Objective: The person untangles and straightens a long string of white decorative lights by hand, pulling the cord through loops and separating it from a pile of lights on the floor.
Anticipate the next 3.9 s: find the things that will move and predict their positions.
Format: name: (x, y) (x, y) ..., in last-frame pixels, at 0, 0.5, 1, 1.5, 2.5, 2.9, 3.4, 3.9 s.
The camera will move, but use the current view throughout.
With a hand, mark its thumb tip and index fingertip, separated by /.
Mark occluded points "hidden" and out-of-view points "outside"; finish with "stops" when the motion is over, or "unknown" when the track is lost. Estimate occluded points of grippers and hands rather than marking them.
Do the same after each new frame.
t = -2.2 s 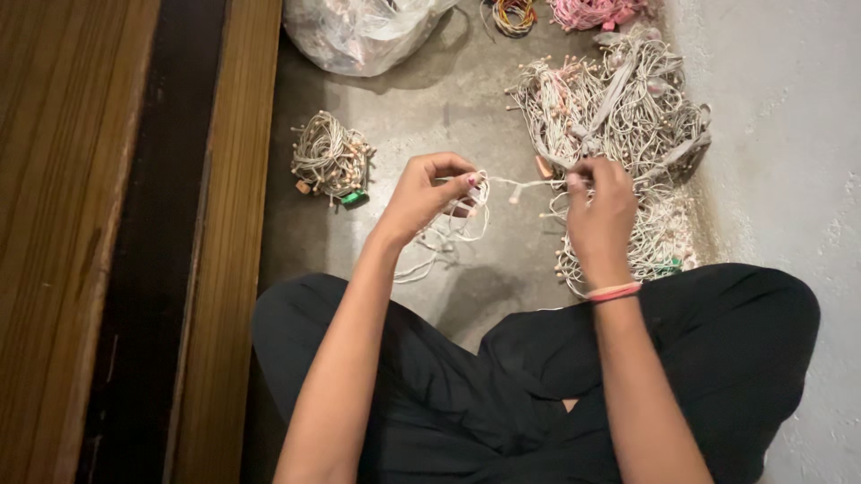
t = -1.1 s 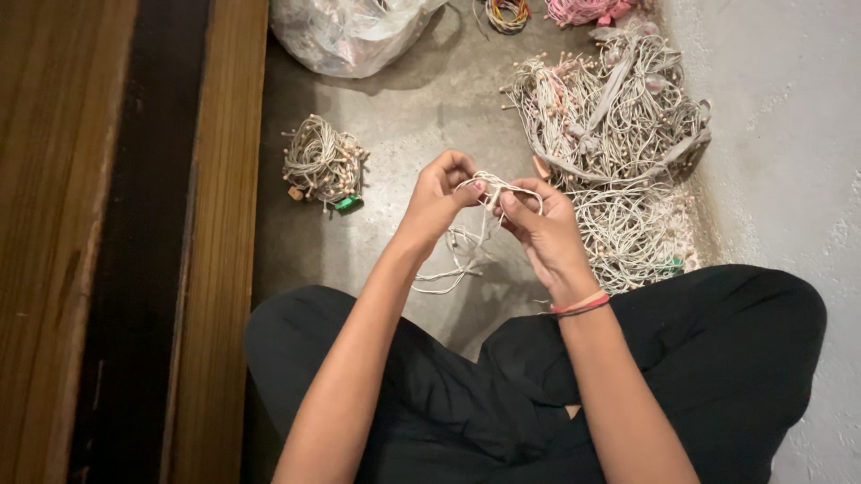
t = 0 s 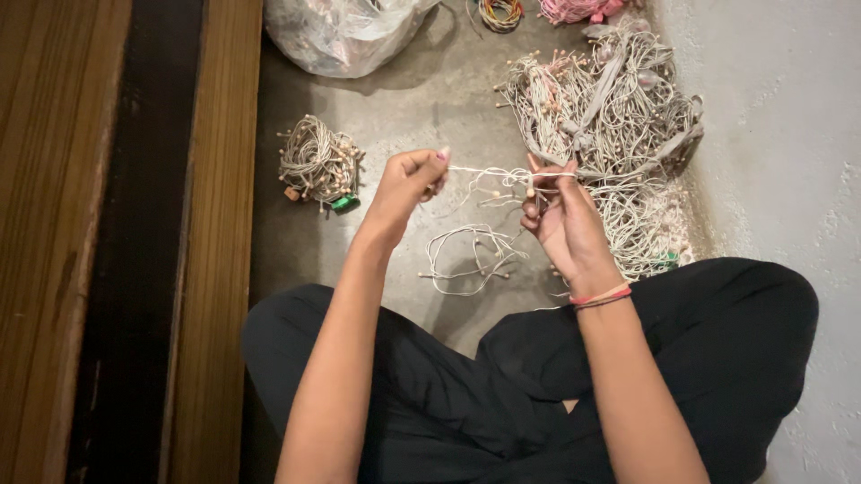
white string of decorative lights: (509, 177) (506, 174) (513, 185) (514, 194) (499, 184) (494, 177) (485, 177) (498, 166)
left hand: (445, 154)/(442, 181) (410, 150)/(410, 96) (432, 165)/(425, 154) (508, 202)/(505, 182) (474, 169)/(482, 171) (454, 156)/(459, 161) (466, 166)/(468, 169) (455, 161)/(461, 167)
right hand: (572, 168)/(538, 178) (561, 171)/(530, 196) (580, 163)/(559, 199) (557, 164)/(529, 190) (545, 181)/(529, 167) (535, 189)/(528, 183) (502, 178)/(507, 171) (583, 154)/(565, 164)

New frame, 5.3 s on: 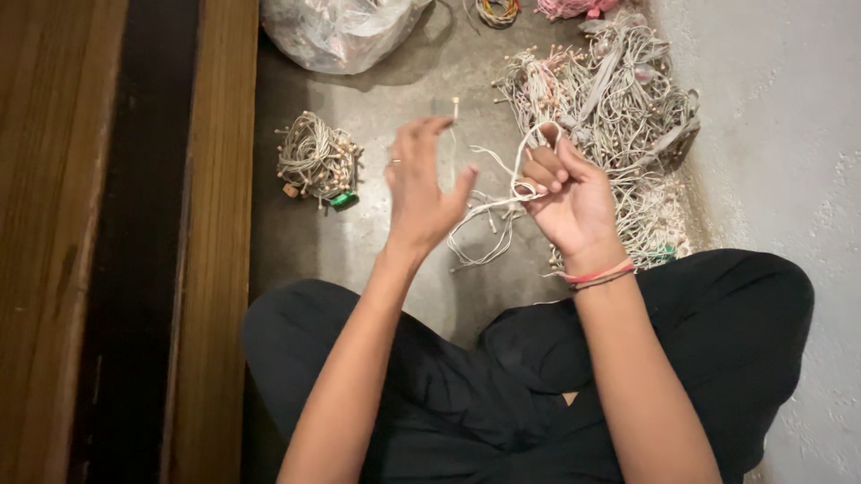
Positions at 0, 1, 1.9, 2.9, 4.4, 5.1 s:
white string of decorative lights: (514, 196) (496, 198) (481, 218) (484, 217) (513, 166) (469, 209)
left hand: (466, 167)/(449, 127) (480, 168)/(482, 170) (305, 126)/(313, 126) (452, 187)/(440, 138) (441, 169)/(443, 174) (466, 177)/(471, 185)
right hand: (564, 139)/(549, 132) (497, 174)/(527, 118) (524, 202)/(523, 185) (509, 202)/(513, 197) (608, 150)/(607, 151) (492, 185)/(497, 185)

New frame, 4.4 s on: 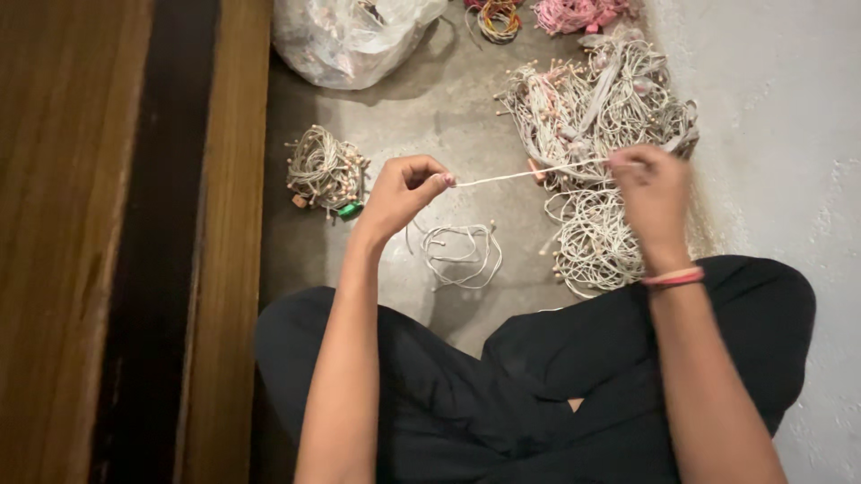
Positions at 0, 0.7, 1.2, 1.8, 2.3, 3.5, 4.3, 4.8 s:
white string of decorative lights: (518, 175) (475, 217) (488, 195) (484, 196) (478, 198) (496, 184) (507, 193) (499, 184)
left hand: (448, 178)/(450, 182) (472, 185)/(477, 193) (466, 173)/(472, 178) (452, 161)/(458, 166) (448, 161)/(455, 165) (485, 185)/(488, 184) (479, 184)/(487, 174) (489, 191)/(482, 158)
right hand: (611, 159)/(609, 160) (498, 193)/(502, 193) (516, 182)/(524, 193) (518, 186)/(521, 184) (489, 207)/(492, 199) (506, 203)/(506, 182) (521, 195)/(517, 180) (525, 183)/(520, 175)

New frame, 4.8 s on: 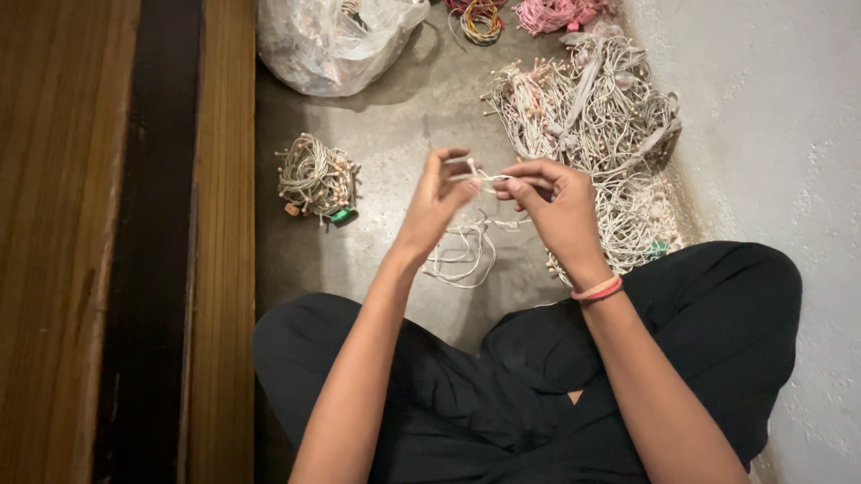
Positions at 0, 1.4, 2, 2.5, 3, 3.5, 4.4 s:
white string of decorative lights: (484, 183) (501, 176) (488, 192) (476, 153) (502, 156) (517, 187) (507, 185)
left hand: (475, 190)/(467, 159) (471, 193)/(478, 180) (477, 196)/(469, 197) (351, 144)/(368, 153) (309, 169)/(321, 184) (495, 211)/(488, 231) (446, 190)/(444, 199)
right hand: (509, 180)/(504, 172) (542, 161)/(543, 187) (521, 182)/(492, 178) (558, 172)/(548, 173) (681, 135)/(679, 139) (569, 146)/(565, 151) (636, 141)/(638, 159)

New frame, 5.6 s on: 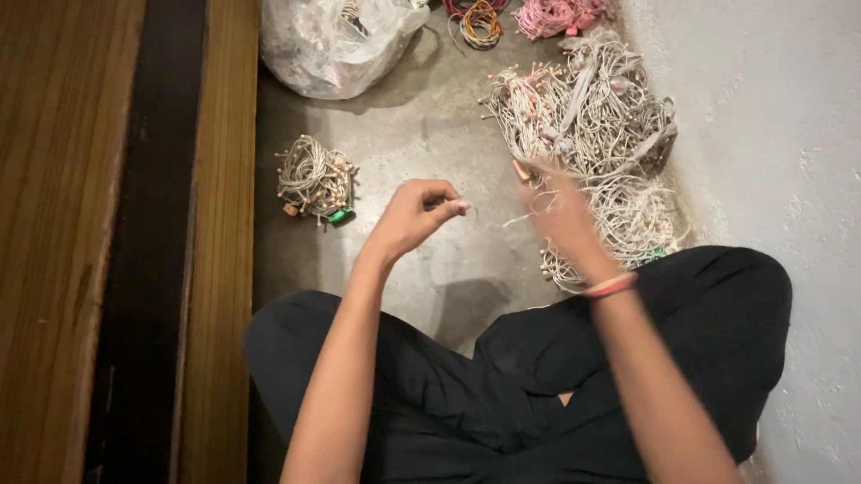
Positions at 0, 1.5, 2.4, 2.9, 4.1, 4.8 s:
white string of decorative lights: (525, 218) (502, 175) (472, 206) (524, 197) (478, 202) (473, 213)
left hand: (461, 207)/(456, 209) (415, 192)/(411, 213) (465, 206)/(468, 203) (382, 191)/(362, 155) (403, 206)/(407, 216) (448, 219)/(447, 229)
right hand: (525, 197)/(530, 161) (668, 130)/(651, 154) (481, 205)/(483, 207) (541, 197)/(549, 205) (530, 211)/(535, 215) (495, 212)/(506, 211)

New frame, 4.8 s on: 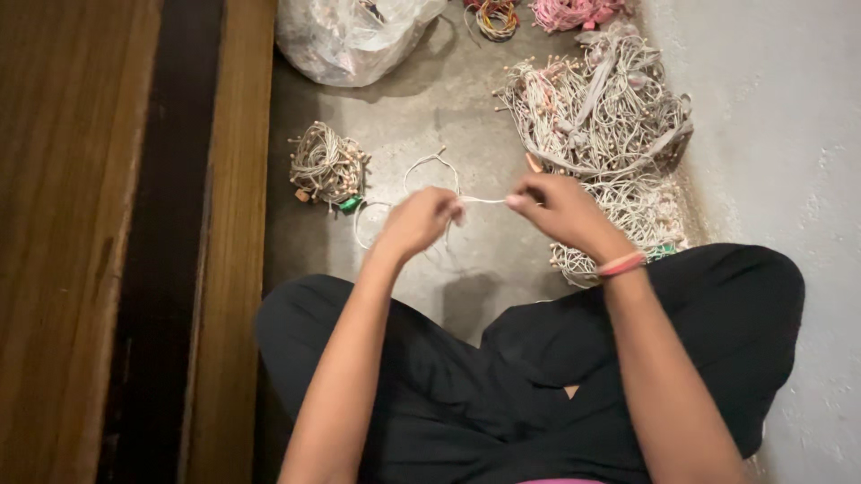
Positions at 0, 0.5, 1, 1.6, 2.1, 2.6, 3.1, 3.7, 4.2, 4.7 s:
white string of decorative lights: (484, 202) (509, 208) (497, 182) (492, 170) (493, 189) (515, 181) (500, 175) (493, 196) (509, 205) (496, 184)
left hand: (459, 208)/(457, 218) (476, 192)/(471, 154) (381, 178)/(380, 171) (369, 161)/(376, 169) (472, 192)/(472, 201) (480, 192)/(474, 155) (363, 158)/(364, 158) (490, 202)/(489, 184) (421, 181)/(391, 138) (396, 173)/(407, 179)
right hand: (507, 201)/(517, 201) (548, 194)/(554, 194) (587, 188)/(595, 194) (573, 188)/(582, 197) (507, 194)/(510, 194) (539, 196)/(544, 197) (586, 193)/(592, 204) (498, 189)/(501, 197) (577, 189)/(581, 199) (550, 201)/(554, 205)

